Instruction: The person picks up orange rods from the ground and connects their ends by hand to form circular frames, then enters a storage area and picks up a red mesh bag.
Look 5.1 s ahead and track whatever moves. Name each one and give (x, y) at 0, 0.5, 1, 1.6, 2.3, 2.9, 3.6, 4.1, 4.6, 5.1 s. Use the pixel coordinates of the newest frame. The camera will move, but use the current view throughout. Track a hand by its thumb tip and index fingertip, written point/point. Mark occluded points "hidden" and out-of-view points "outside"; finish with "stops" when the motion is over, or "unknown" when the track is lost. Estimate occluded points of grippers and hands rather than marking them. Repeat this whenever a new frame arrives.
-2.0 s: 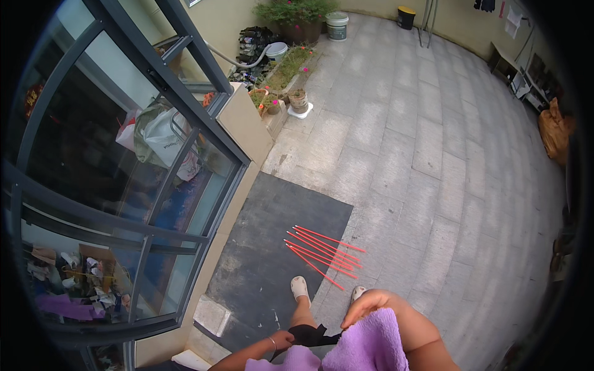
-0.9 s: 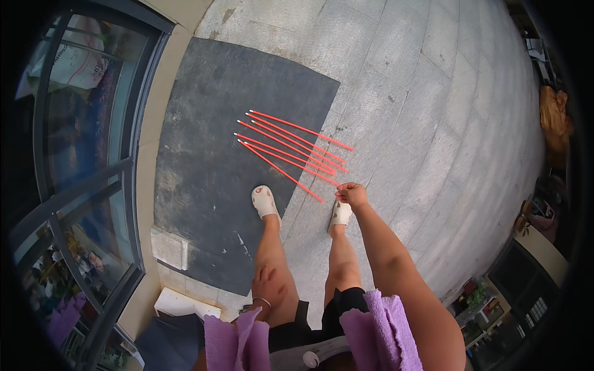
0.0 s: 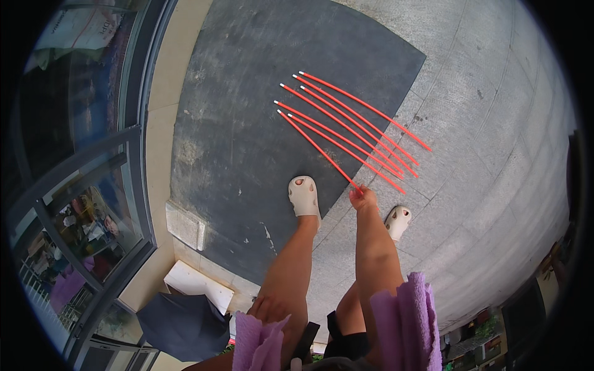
orange rod with white tip: (321, 150) (370, 221) hidden hidden hidden hidden hidden hidden hidden hidden
left hand: (314, 186)/(312, 187) (295, 204)/(298, 201) unknown
right hand: (364, 185)/(362, 185) (421, 241)/(416, 229) unknown

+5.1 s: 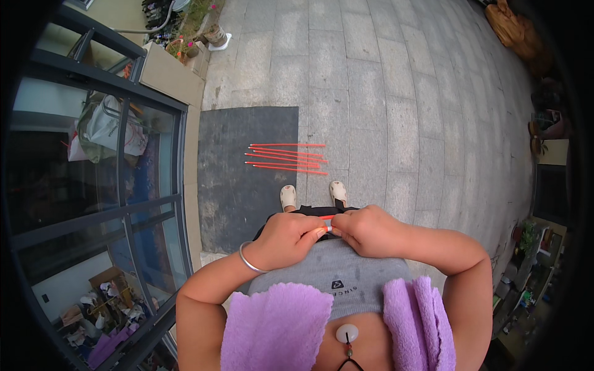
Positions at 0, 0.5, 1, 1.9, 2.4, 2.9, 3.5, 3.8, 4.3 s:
orange rod with white tip: (326, 218) (326, 223) (327, 221) (302, 150) (290, 154) (307, 168) (292, 180) (264, 212) (250, 213)
left hand: (321, 231)/(323, 231) (320, 239)/(324, 235) (318, 221)/(322, 217) (267, 185)/(276, 178) (260, 181)/(256, 167) (282, 200)/(277, 186) (281, 216)/(277, 207) (253, 242)/(250, 239) (240, 248)/(239, 245)
right hand: (338, 234)/(342, 230) (343, 239)/(341, 235) (337, 219)/(334, 217) (342, 178)/(324, 182) (328, 180)/(319, 181) (329, 189)/(327, 194) (322, 188)/(319, 191) (332, 192)/(331, 196) (351, 185)/(348, 187)

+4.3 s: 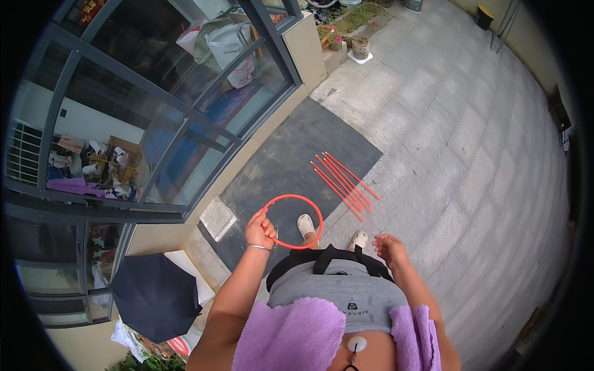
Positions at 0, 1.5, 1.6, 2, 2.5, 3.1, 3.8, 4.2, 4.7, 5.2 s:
orange rod with white tip: (293, 196) (224, 257) (231, 292) (251, 301) (194, 300) (228, 308) (181, 274) (182, 260) (235, 184) (281, 163)
sliding glass door with gray frame: (111, 130) (111, 130) (111, 130) (111, 130) (111, 130) (106, 147) (149, 92) stops
left hand: (263, 214)/(264, 210) (221, 275)/(223, 274) (235, 306)/(238, 306) (255, 313)/(256, 313) (200, 301)/(201, 301) (229, 309)/(233, 309) (175, 273)/(177, 273) (176, 253)/(178, 252) (216, 190)/(217, 191) (263, 173)/(273, 167)
right hand: (381, 239)/(377, 238) (294, 177)/(293, 181) (276, 174)/(274, 178) (223, 208)/(224, 211) (135, 220)/(132, 214) (101, 205)/(100, 205) (126, 213)/(124, 211) (194, 219)/(194, 218) (274, 193)/(275, 191) (328, 212)/(328, 213)

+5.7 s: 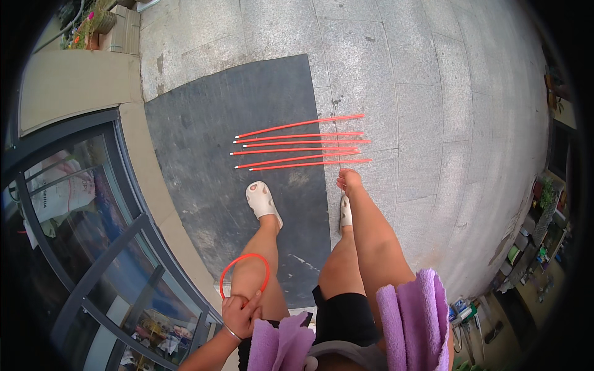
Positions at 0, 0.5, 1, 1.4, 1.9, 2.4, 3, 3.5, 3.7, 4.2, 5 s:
orange rod with white tip: (249, 255) (240, 249) (276, 268) (488, 360) outside hidden hidden hidden hidden hidden hidden
orange rod with white tip: (309, 164) (312, 173) (411, 188) (499, 306) (524, 325) hidden hidden hidden hidden hidden hidden
left hand: (259, 309)/(261, 294) (257, 300)/(260, 285) (284, 302)/(286, 284) outside outside unknown
right hand: (339, 172)/(339, 170) (333, 169)/(334, 167) (451, 195)/(453, 195) (536, 258)/(537, 256) unknown

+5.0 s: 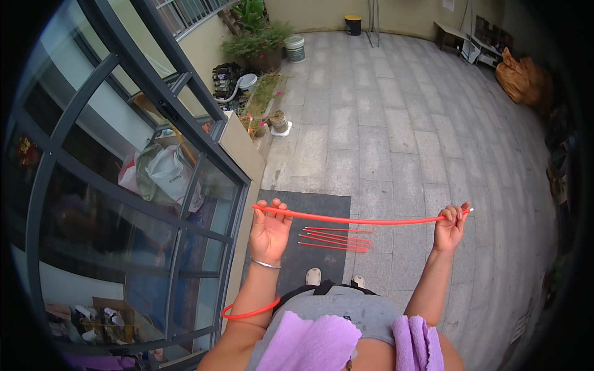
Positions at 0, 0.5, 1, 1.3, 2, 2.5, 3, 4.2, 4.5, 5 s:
orange rod with white tip: (250, 313) (251, 318) (233, 318) (233, 317) (230, 313) (232, 312) (231, 311) (245, 315) (251, 312) (235, 320)
orange rod with white tip: (362, 222) (365, 254) (360, 246) (361, 250) (359, 262) (360, 267) (356, 277) (355, 287) (359, 282) (360, 291)
left hand: (257, 209)/(264, 202) (278, 301)/(291, 305) (343, 293)/(344, 291) (342, 291)/(344, 289) (342, 288)/(345, 286) (346, 286)/(348, 284) (347, 285)/(350, 283) (341, 250)/(349, 233) (344, 254)/(352, 247) (353, 305)/(349, 300)
right hand: (467, 211)/(468, 202) (420, 292)/(408, 297) (362, 296)/(368, 292) (363, 292)/(369, 291) (361, 290)/(364, 287) (360, 288)/(364, 287) (363, 287)/(363, 284) (392, 252)/(387, 261) (377, 263)/(372, 268) (367, 305)/(365, 301)

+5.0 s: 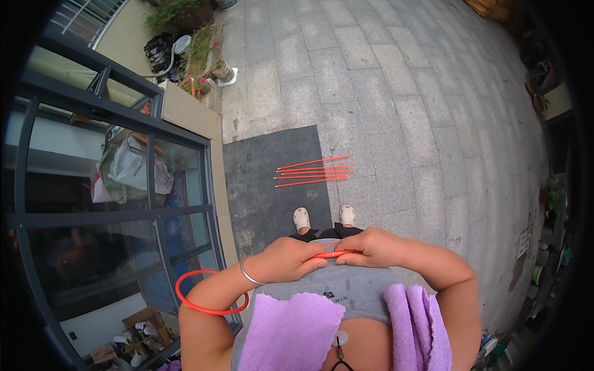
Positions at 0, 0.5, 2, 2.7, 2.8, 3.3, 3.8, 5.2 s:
orange rod with white tip: (202, 310) (203, 321) (246, 305) (245, 306) (247, 306) (246, 301) (255, 287) (255, 204)
orange rod with white tip: (329, 246) (328, 249) (370, 181) (367, 183) (368, 186) (328, 175) (264, 206) (270, 202)
left hand: (323, 264)/(320, 258) (269, 247)/(266, 244) (257, 187)/(268, 183) (252, 190)/(261, 190) (253, 191)/(262, 191) (291, 201)/(298, 199) (257, 192)/(268, 186) (267, 206)/(282, 199)
right hand: (340, 262)/(338, 256) (389, 230)/(385, 230) (441, 314)/(432, 307) (422, 324)/(409, 325) (422, 326)/(413, 322) (440, 151)/(428, 154) (353, 176)/(354, 169) (334, 182)/(336, 183)

